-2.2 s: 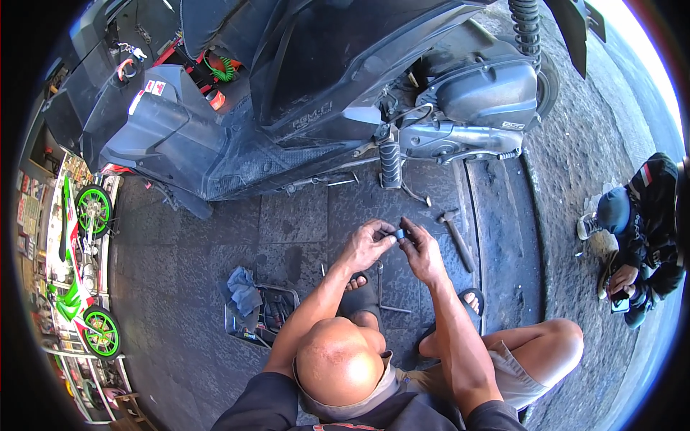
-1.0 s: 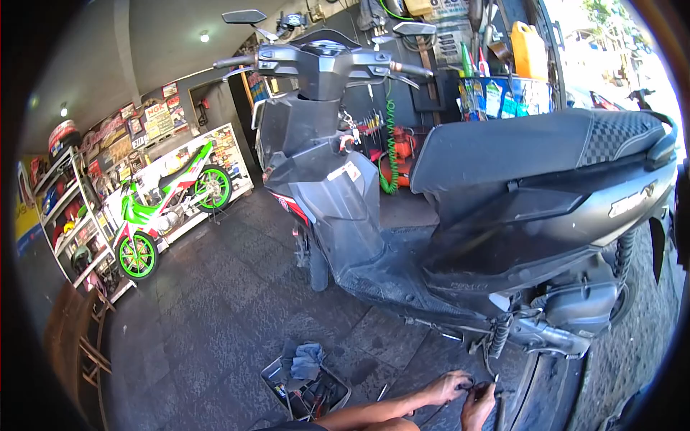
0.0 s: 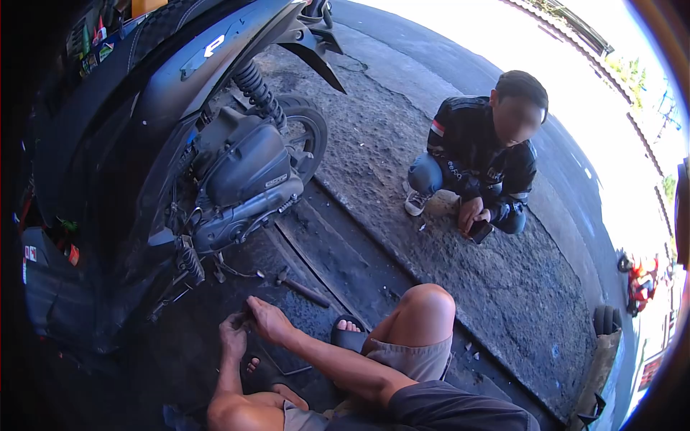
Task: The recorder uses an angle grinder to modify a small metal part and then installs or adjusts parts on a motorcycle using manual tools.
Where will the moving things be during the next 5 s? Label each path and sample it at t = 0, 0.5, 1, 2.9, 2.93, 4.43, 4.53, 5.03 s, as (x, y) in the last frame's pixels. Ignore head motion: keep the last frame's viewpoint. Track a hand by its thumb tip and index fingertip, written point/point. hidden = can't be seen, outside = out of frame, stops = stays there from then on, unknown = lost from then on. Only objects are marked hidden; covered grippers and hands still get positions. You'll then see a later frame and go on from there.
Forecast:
small black ring-shaped part: (246, 317) (260, 312) (262, 314) (263, 316) (263, 316) (247, 321) stops
right hand: (253, 314)/(254, 305) (253, 316)/(257, 312) (264, 322)/(260, 311) (265, 322)/(269, 318) (264, 323)/(268, 318) (255, 319)/(252, 316) (258, 314)/(256, 312) (245, 331)/(246, 319)

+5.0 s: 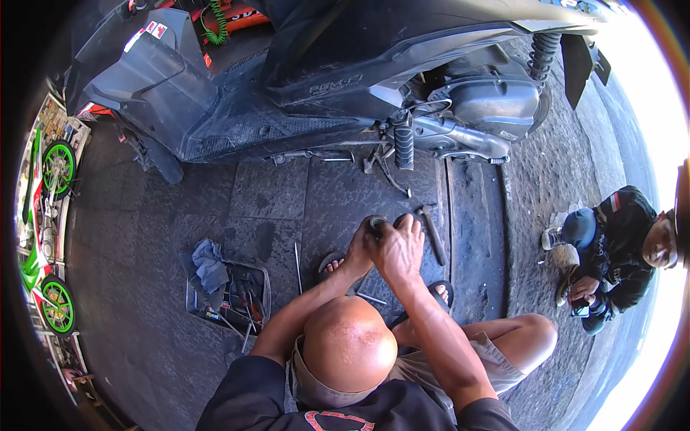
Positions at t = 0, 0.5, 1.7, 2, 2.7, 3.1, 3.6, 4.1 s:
small black ring-shaped part: (376, 226) (398, 240) (379, 228) (381, 230) (396, 227) (376, 229) (396, 239) (399, 241)
left hand: (381, 230)/(385, 221) (388, 240)/(391, 226) (388, 241)/(390, 230) (386, 239)/(388, 229) (386, 235)/(389, 233) stops
right hand: (374, 237)/(383, 227) (385, 245)/(401, 245) (393, 234)/(393, 223) (372, 240)/(386, 228) (398, 236)/(401, 227) (393, 236)/(392, 226) (380, 245)/(396, 238) (393, 244)/(398, 233)

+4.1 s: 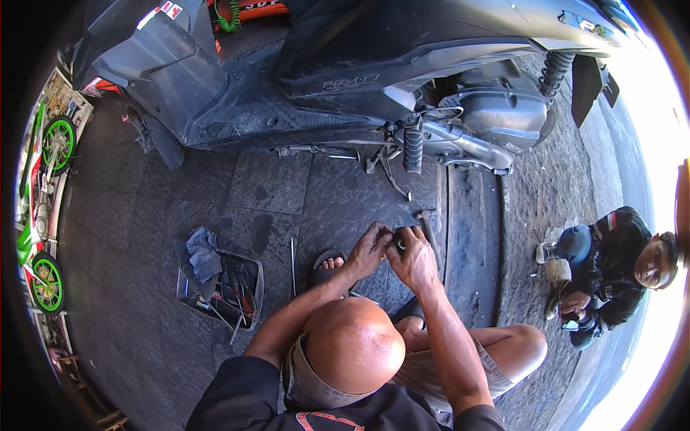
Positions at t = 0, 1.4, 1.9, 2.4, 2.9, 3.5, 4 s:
T-handle socket wrench: (357, 294) (357, 294) (357, 294) (376, 247) (369, 248) (389, 244) (487, 278)
small black ring-shaped part: (399, 244) (442, 284) (421, 251) (339, 261) (241, 268) (234, 276) hidden
small metal bit: hidden (384, 219) hidden hidden hidden (299, 234) (470, 197)
left hand: (388, 235)/(392, 236) (393, 232)/(381, 227) (398, 245)/(408, 251) (291, 235)/(293, 234) (302, 319)/(287, 296) (309, 230)/(308, 229) (472, 210)/(473, 215)
right hand: (393, 246)/(399, 235) (459, 274)/(450, 261) (423, 244)/(437, 230) (371, 260)/(379, 253) (352, 283)/(361, 287) (388, 278)/(392, 277) (442, 317)/(449, 309)

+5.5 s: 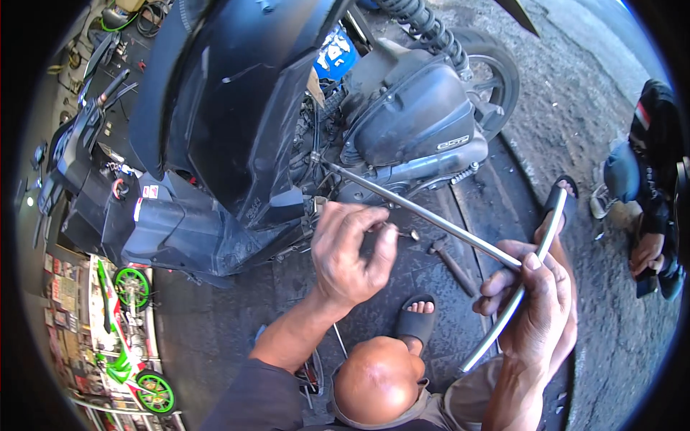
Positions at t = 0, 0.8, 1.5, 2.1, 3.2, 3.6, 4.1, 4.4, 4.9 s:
T-handle socket wrench: (433, 219) (399, 182) (394, 180) (388, 177) (383, 177) (382, 172) (379, 169) (379, 173) (390, 175)
hammer with dark handle: (453, 266) hidden hidden hidden (478, 254) (460, 241) (483, 244) (506, 246) (514, 248)
small metal bit: (321, 161) (304, 134) (303, 136) (304, 133) (304, 138) (304, 142) (298, 139) (302, 140) (307, 141)
left hand: (390, 222)/(391, 205) (392, 188)/(387, 173) (398, 176)/(378, 172) (397, 164)/(371, 169) (383, 152)/(361, 164) (384, 148)/(363, 161) (383, 145)/(360, 159) (383, 147)/(361, 161) (392, 154)/(372, 163)
right hand: (530, 254)/(501, 248) (454, 186)/(430, 188) (445, 181)/(424, 183) (434, 173)/(414, 178) (458, 274)/(455, 265) (443, 272)/(435, 266) (446, 281)/(449, 261) (477, 277)/(464, 262) (491, 280)/(474, 266)

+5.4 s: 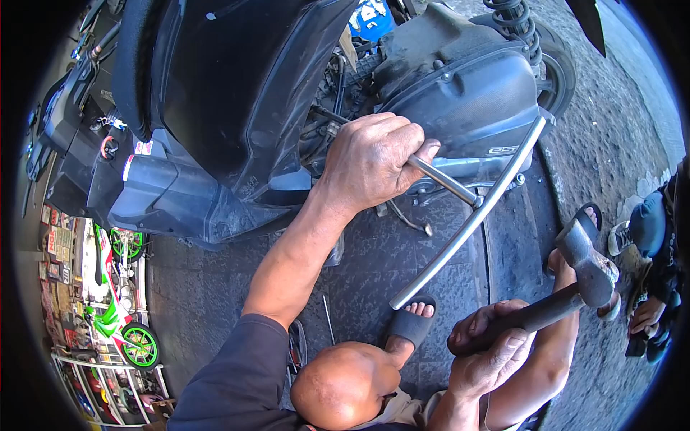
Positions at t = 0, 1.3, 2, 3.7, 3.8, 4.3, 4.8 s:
hammer with dark handle: (552, 307) (543, 304) (520, 297) (582, 315) (582, 313) (565, 306) (519, 279)
right hand: (523, 334)/(498, 307) (515, 333)/(490, 308) (496, 324)/(471, 308) (559, 341)/(528, 309) (559, 337)/(527, 306) (544, 333)/(510, 309) (425, 363)/(415, 351)

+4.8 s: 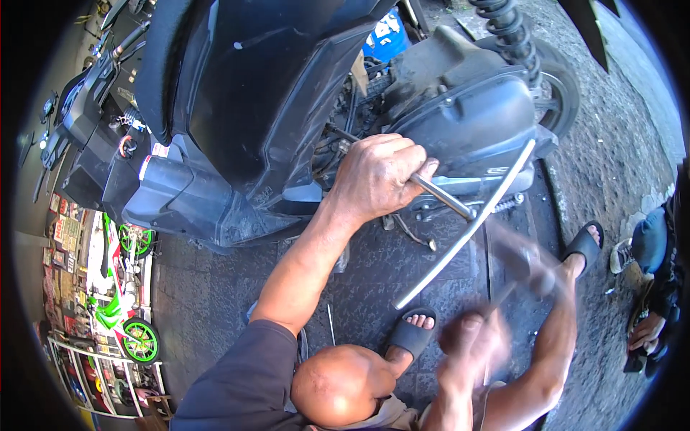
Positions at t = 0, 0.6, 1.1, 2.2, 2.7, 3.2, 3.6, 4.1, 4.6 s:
hammer with dark handle: (507, 289) (557, 316) (551, 316) (496, 276) (553, 302) (556, 303) (532, 299) (542, 285) (561, 298)
right hand: (413, 366)/(406, 355) (530, 339)/(508, 320) (528, 339)/(503, 321) (469, 297)/(466, 304) (543, 321)/(516, 306) (543, 324)/(514, 311) (516, 320)/(486, 311) (517, 304)/(490, 305) (548, 316)/(518, 307)

